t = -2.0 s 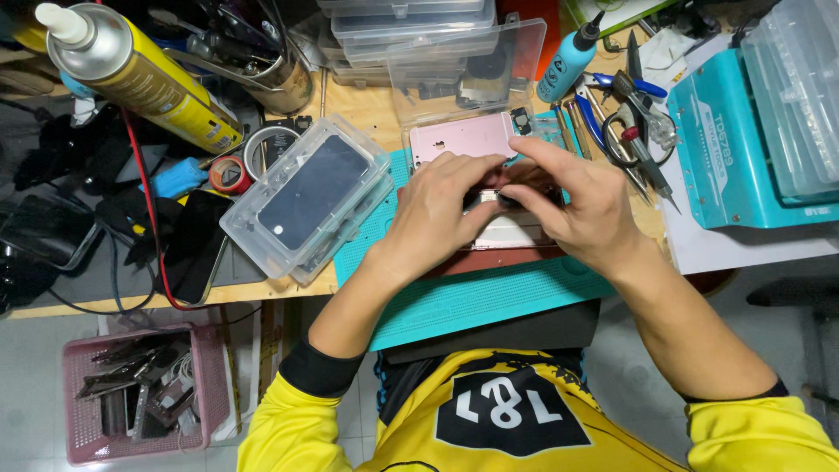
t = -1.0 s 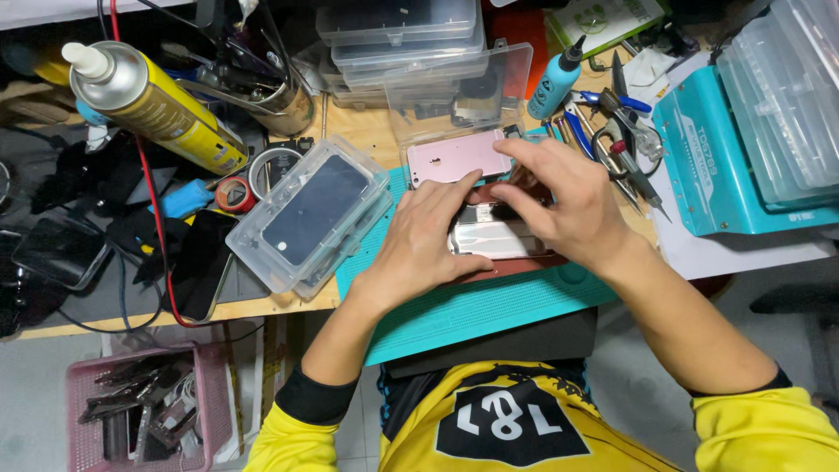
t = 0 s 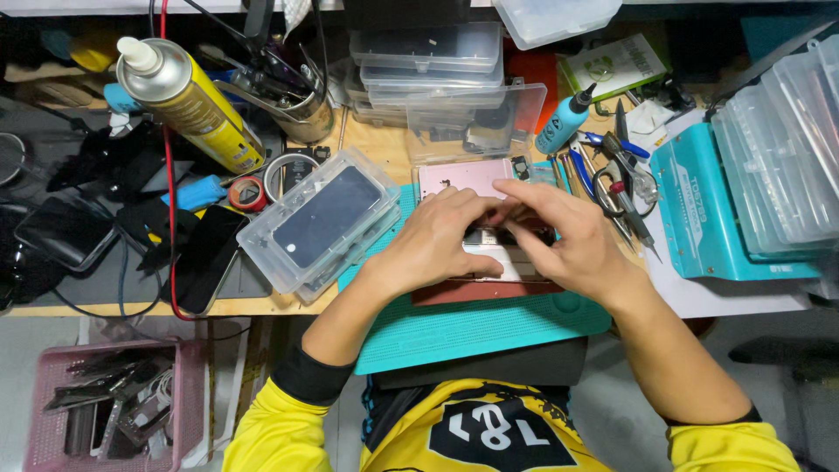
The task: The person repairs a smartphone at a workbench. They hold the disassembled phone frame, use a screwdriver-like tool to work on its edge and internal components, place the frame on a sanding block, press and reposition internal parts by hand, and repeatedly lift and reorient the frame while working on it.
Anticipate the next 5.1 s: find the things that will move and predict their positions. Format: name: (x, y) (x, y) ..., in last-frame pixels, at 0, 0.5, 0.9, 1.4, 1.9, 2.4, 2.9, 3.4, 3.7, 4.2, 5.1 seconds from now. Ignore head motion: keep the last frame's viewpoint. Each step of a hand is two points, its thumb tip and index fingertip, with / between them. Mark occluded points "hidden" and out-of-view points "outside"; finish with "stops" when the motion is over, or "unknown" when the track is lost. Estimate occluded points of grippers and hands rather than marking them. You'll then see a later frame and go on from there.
disassembled phone frame: (505, 256) (498, 254) (498, 253) (496, 247) (495, 247) (495, 243) (495, 244) (494, 247) (500, 247) (494, 238) (493, 239)
gold precision screwdriver: (505, 212) (509, 211) (512, 205) (516, 202) (515, 203) (517, 197) (471, 124) (546, 153) (557, 198) (497, 199) (479, 191)
left hand: (494, 269)/(499, 207) (491, 235)/(492, 224) (492, 233)/(491, 223) (489, 227)/(488, 216) (483, 227)/(489, 215) (477, 217)/(483, 209) (393, 198)/(397, 187) (453, 265)/(450, 201) (473, 278)/(480, 198) (464, 268)/(452, 190) (466, 269)/(459, 192)
right hand: (509, 228)/(496, 183) (511, 227)/(499, 182) (509, 218)/(504, 168) (514, 220)/(509, 168) (506, 218)/(514, 163) (505, 214)/(510, 159) (464, 143)/(468, 136) (532, 172)/(532, 160) (540, 215)/(553, 175) (492, 210)/(496, 170) (477, 201)/(477, 156)

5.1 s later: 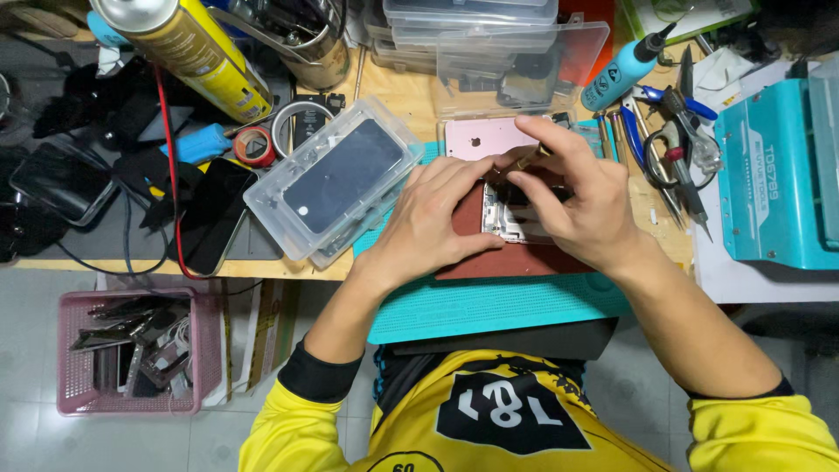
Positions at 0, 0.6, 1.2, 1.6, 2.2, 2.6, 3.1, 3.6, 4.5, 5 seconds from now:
gold precision screwdriver: (522, 161) (516, 161) (502, 162) (500, 169) (500, 166) (495, 168) (498, 167) (505, 158) (507, 156) (589, 132)
left hand: (497, 247)/(496, 160) (495, 247)/(488, 159) (498, 245)/(490, 162) (498, 231)/(487, 169) (491, 203)/(478, 163) (481, 198)/(480, 175) (483, 193)/(487, 169) (476, 200)/(476, 167) (455, 186)/(462, 158) (498, 213)/(496, 160)
right hand: (516, 172)/(525, 118) (510, 177)/(513, 125) (506, 181)/(496, 142) (497, 184)/(487, 149) (494, 177)/(483, 136) (493, 185)/(478, 140) (495, 188)/(477, 142) (489, 181)/(493, 121) (493, 176)/(498, 113) (579, 160)/(640, 71)

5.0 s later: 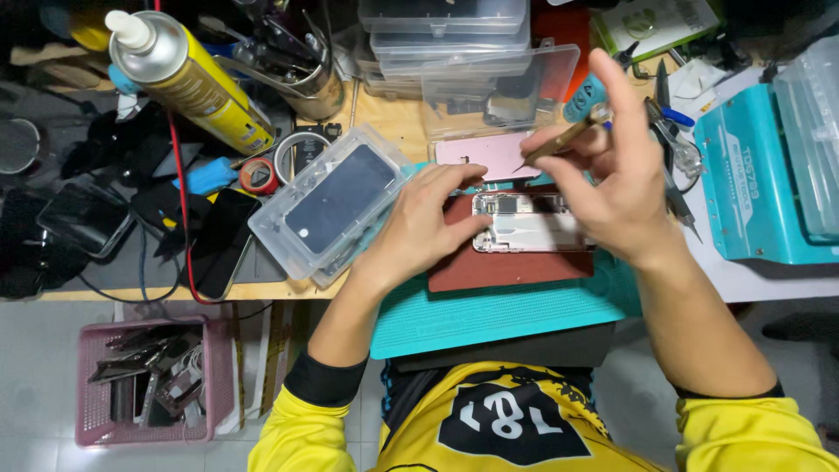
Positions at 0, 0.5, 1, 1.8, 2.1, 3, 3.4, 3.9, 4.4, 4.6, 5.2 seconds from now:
disassembled phone frame: (531, 222) (532, 221) (515, 214) (500, 219) (497, 220) (499, 213) (499, 210) (497, 212) (505, 218) (521, 213) (528, 219)
gold precision screwdriver: (561, 139) (588, 88) (614, 90) (478, 182) (474, 185) (463, 194) (460, 190) (469, 187) (492, 174) (542, 154) (620, 106)
left hand: (486, 220)/(481, 171) (514, 256)/(528, 183) (503, 245)/(507, 159) (469, 233)/(462, 194) (468, 233)/(465, 201) (466, 233)/(456, 204) (463, 230)/(461, 196) (465, 234)/(458, 200) (465, 233)/(460, 195) (471, 227)/(465, 188) (542, 142)/(536, 138)
right hand: (554, 166)/(600, 81) (576, 105)/(587, 99) (606, 102)/(616, 89) (481, 196)/(468, 154) (476, 198)/(463, 159) (463, 216)/(446, 181) (465, 211)/(445, 173) (463, 205)/(457, 163) (487, 189)/(484, 130) (528, 174)/(560, 85) (594, 119)/(627, 97)

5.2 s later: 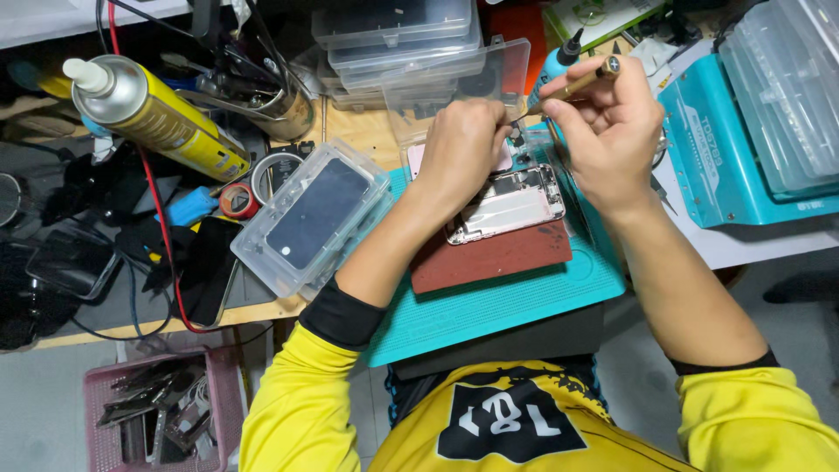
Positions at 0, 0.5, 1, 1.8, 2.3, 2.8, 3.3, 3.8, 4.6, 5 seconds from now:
disassembled phone frame: (505, 206) (505, 206) (520, 202) (507, 199) (490, 189) (492, 194) (488, 196) (487, 199) stops
gold precision screwdriver: (574, 87) (655, 88) (602, 129) hidden hidden hidden hidden hidden hidden hidden
curved metal tweezers: (581, 216) (581, 216) (581, 216) (566, 180) (513, 179) (487, 187) (482, 188) (478, 185) (542, 174) (568, 155)
left hand: (508, 131)/(501, 128) (504, 141)/(504, 128) (514, 198)/(509, 178) (502, 184)/(497, 157) (473, 181)/(463, 136) (479, 191)/(464, 134) (475, 198)/(459, 137) (473, 198)/(459, 138) (449, 172)/(466, 147) (455, 167)/(470, 156)
right hand: (551, 102)/(578, 76) (629, 98)/(665, 71) (588, 136)/(609, 120) (571, 197)/(583, 189) (528, 195)/(518, 170) (510, 197)/(503, 176) (498, 196)/(495, 176) (494, 195)/(493, 176) (525, 174)/(526, 145) (559, 163)/(563, 146)

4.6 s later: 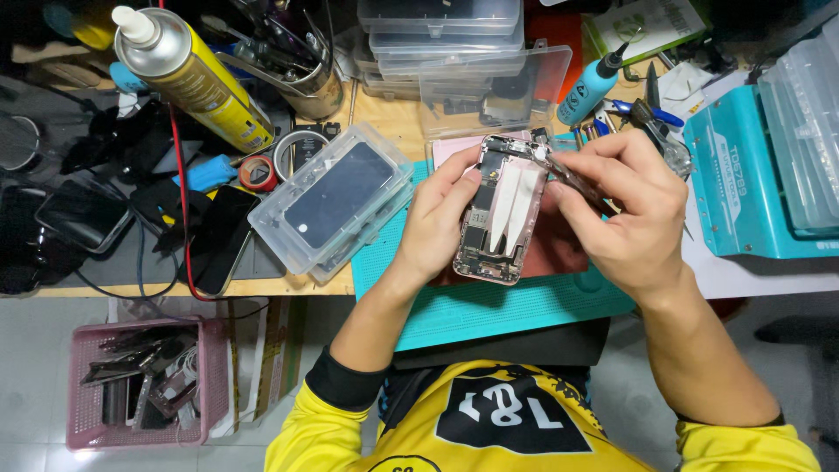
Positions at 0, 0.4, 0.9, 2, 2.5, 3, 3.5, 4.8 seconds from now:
disassembled phone frame: (502, 210) (505, 207) (511, 211) (507, 219) (507, 217) (484, 218) (488, 218) (479, 211)
gold precision screwdriver: hidden hidden hidden (583, 152) (616, 161) (574, 169) (564, 183) (538, 186)
curved metal tweezers: (577, 185) (602, 170) (642, 156) hidden hidden hidden hidden hidden
left hand: (477, 173)/(496, 150) (483, 168)/(499, 159) (496, 174)/(508, 163) (514, 183)/(513, 180) (527, 250)/(524, 168) (508, 253)/(506, 173) (522, 246)/(519, 184) (524, 237)/(522, 196)
right hand: (556, 184)/(562, 155) (589, 177)/(597, 160) (630, 164)/(641, 153) (574, 182)/(587, 184) (613, 158)/(626, 145) (562, 181)/(591, 132) (556, 191)/(574, 142) (542, 201)/(529, 166)

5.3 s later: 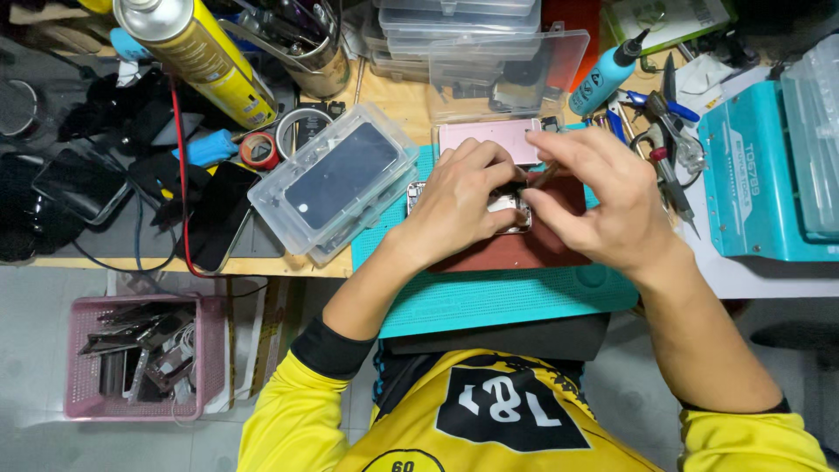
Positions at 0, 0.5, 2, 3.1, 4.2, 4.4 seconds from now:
gold precision screwdriver: (543, 173) (547, 162) (542, 170) (541, 165) (471, 80) (520, 86)
left hand: (520, 223)/(517, 182) (507, 217)/(504, 181) (521, 207)/(524, 178) (521, 207)/(522, 181) (420, 171)/(417, 150) (464, 190)/(460, 163)
right hand: (540, 188)/(535, 143) (532, 186)/(537, 127) (537, 191)/(547, 128) (532, 187)/(541, 126) (460, 89)/(469, 79) (510, 106)/(513, 90)

